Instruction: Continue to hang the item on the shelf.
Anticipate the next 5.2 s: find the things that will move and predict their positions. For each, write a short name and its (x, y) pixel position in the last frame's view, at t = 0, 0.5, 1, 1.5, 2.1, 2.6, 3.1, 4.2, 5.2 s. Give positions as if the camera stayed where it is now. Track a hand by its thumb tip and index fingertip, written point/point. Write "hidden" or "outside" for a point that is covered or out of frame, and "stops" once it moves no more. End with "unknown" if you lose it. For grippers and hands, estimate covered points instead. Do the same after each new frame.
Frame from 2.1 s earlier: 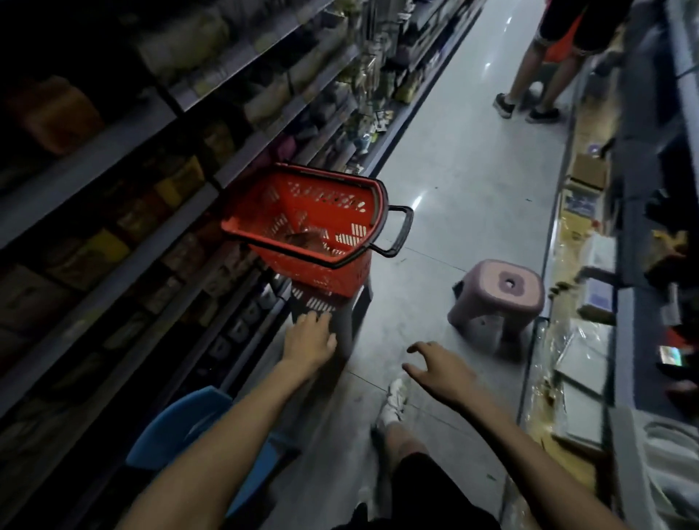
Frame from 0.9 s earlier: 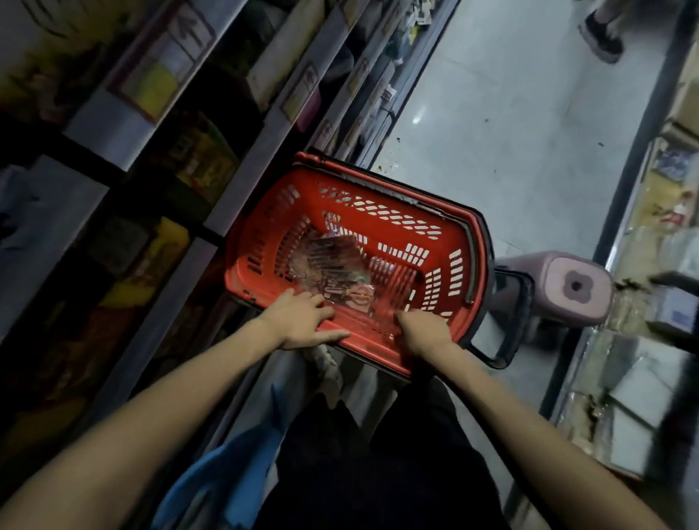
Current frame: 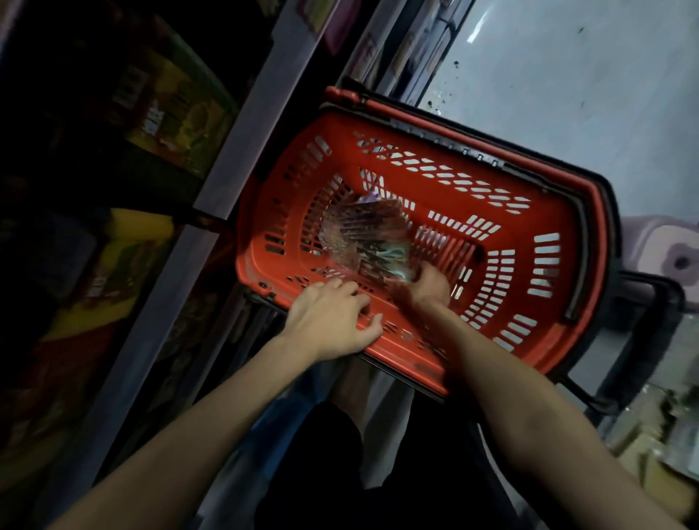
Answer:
pink scissors pack: (390, 284) (421, 284) (413, 289) (397, 296) (415, 319) (532, 342) outside hidden hidden
teal scissors pack: (384, 260) (434, 262) (381, 257) (355, 232) (376, 236) (395, 295) outside hidden hidden
left hand: (380, 314)/(361, 307) (376, 309)/(362, 303) (378, 238)/(382, 246) (374, 268)/(373, 261) (405, 279)/(399, 265) (394, 294)/(397, 282) outside unknown
right hand: (388, 279)/(408, 274) (443, 283)/(457, 285) (432, 325)/(432, 324) (432, 318)/(437, 305) (438, 267)/(452, 251) (615, 301)/(624, 278) unknown

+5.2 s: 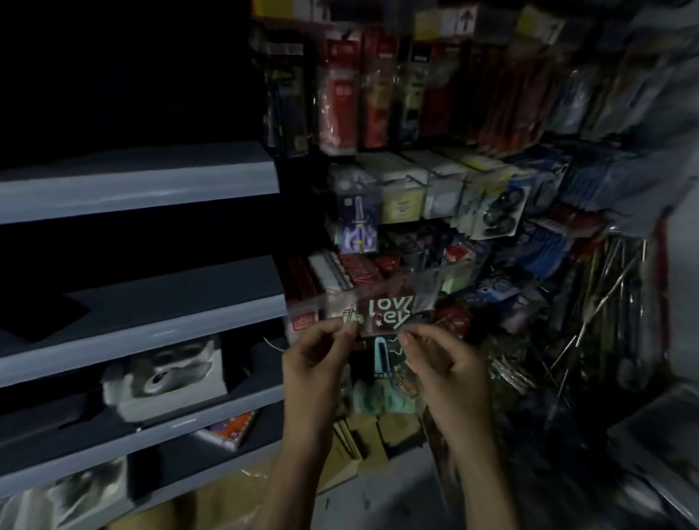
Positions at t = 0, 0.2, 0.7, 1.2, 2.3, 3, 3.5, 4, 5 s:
pink scissors pack: (441, 457) (450, 407) (439, 301) (443, 273) (407, 264) (401, 266) (410, 263) (424, 263) (419, 258)
teal scissors pack: (382, 358) (401, 323) (401, 251) (411, 230) (384, 224) (378, 221) (383, 222) (383, 223) (375, 215)
left hand: (351, 327)/(361, 335) (372, 305)/(379, 309) (378, 240)/(380, 240) (372, 200)/(374, 205) (367, 191)/(373, 185) (361, 191)/(372, 186) (348, 219)/(356, 217) (365, 246)/(361, 247) (363, 230)/(352, 232)
right hand: (404, 334)/(399, 329) (414, 306)/(414, 300) (413, 236)/(407, 236) (416, 216)/(412, 216) (389, 200)/(387, 208) (384, 197)/(379, 200) (385, 200)/(382, 202) (385, 214)/(385, 217) (377, 217)/(389, 223)

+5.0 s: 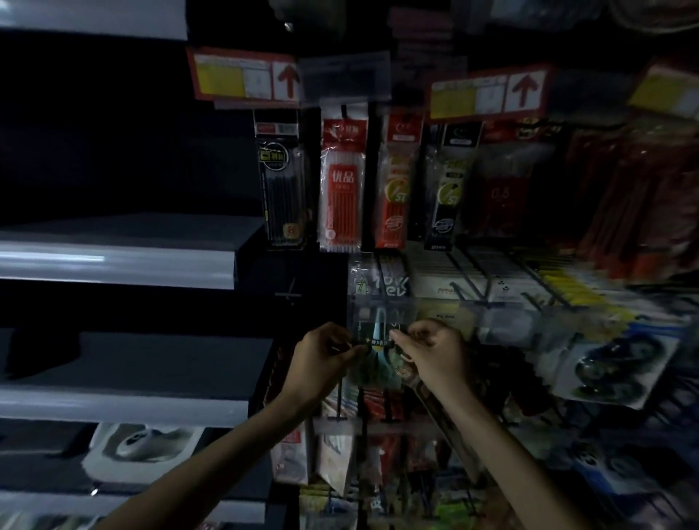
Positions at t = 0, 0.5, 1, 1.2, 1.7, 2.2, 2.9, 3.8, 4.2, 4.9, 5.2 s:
pink scissors pack: (437, 413) (431, 411) (415, 400) (415, 406) (400, 420) (397, 414) (396, 410) (377, 495) (367, 494) (394, 436) (418, 440)
teal scissors pack: (378, 333) (374, 325) stops
left hand: (365, 346)/(352, 344) (364, 334)/(352, 340) (349, 334)/(348, 334) (353, 340)/(345, 340) (352, 346)/(345, 340) (356, 349)/(347, 336) (361, 351)/(349, 337) (339, 521)/(350, 507) (335, 501)/(342, 493) (372, 384)/(370, 369) (360, 327)/(359, 318)
right hand: (391, 332)/(404, 346) (387, 325)/(400, 336) (383, 327)/(401, 337) (383, 330)/(404, 341) (376, 340)/(404, 330) (385, 339)/(411, 324) (389, 339)/(409, 329) (414, 431)/(404, 438) (382, 460)/(381, 450) (424, 400)/(418, 395) (447, 400)/(445, 393)

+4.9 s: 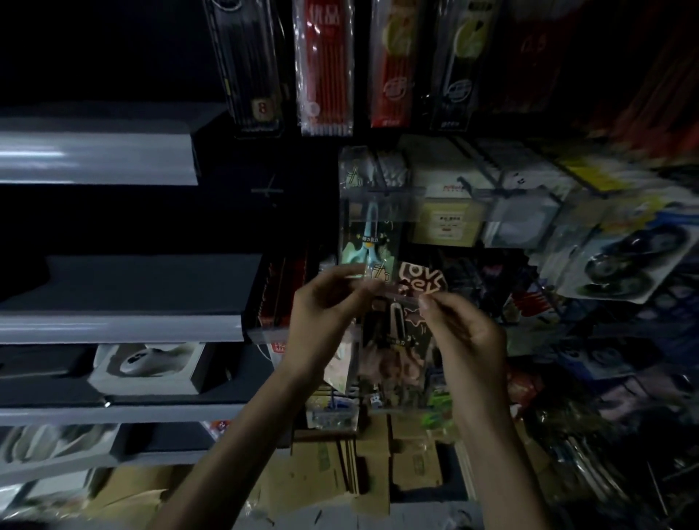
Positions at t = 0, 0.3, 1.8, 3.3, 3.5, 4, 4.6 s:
pink scissors pack: (395, 339) (420, 342) (381, 259) (377, 243) (375, 241) (375, 222) (371, 226)
left hand: (371, 288)/(368, 274) (356, 227)/(354, 219) (353, 205)/(359, 179) (345, 272)/(342, 259) (344, 266)/(343, 259) (346, 243)/(344, 241) (351, 253)/(336, 246)
right hand: (427, 302)/(421, 297) (451, 301)/(449, 294) (392, 206)/(389, 225) (395, 267)/(408, 252) (394, 264)/(405, 252) (391, 239)/(402, 234) (384, 262)/(404, 247)

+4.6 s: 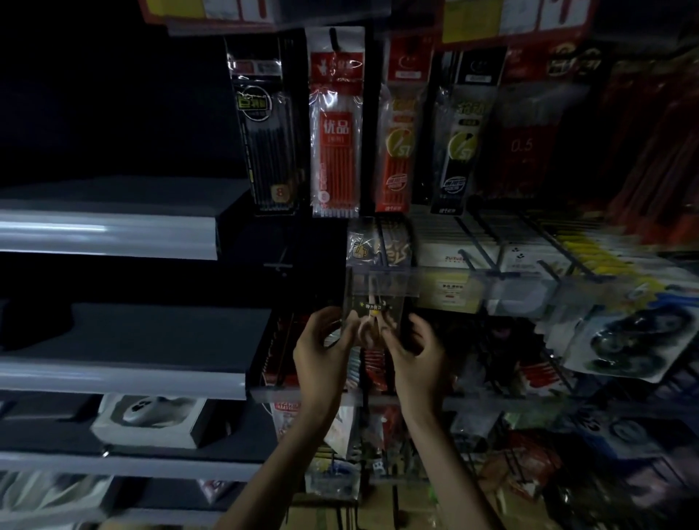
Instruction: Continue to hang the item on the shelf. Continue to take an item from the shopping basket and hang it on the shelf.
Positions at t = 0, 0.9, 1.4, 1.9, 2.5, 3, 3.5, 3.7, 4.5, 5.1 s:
left hand: (355, 318)/(341, 310) (351, 321)/(345, 319) (351, 326)/(344, 328) (256, 475)/(254, 455) outside unknown
right hand: (388, 327)/(407, 312) (386, 324)/(403, 313) (389, 331)/(408, 317) (302, 455)/(304, 424) outside unknown

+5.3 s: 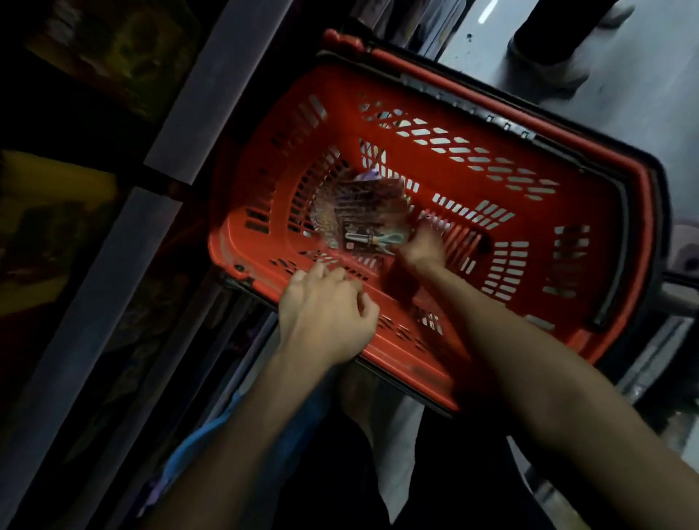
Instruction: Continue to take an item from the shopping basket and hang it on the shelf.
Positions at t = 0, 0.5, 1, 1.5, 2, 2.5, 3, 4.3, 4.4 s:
teal scissors pack: (374, 237) (366, 251) (391, 236) (452, 204) (481, 160) outside hidden hidden hidden
pink scissors pack: hidden hidden hidden hidden (373, 27) (620, 105) hidden hidden hidden
left hand: (365, 292)/(349, 295) (366, 294)/(351, 301) (367, 295)/(354, 292) (389, 203)/(405, 222) (448, 152)/(462, 144) (660, 220)/(662, 192) unknown
right hand: (384, 240)/(405, 234) (376, 256)/(394, 247) (410, 262)/(422, 247) (486, 274)/(490, 238) (514, 243)/(525, 201) outside unknown

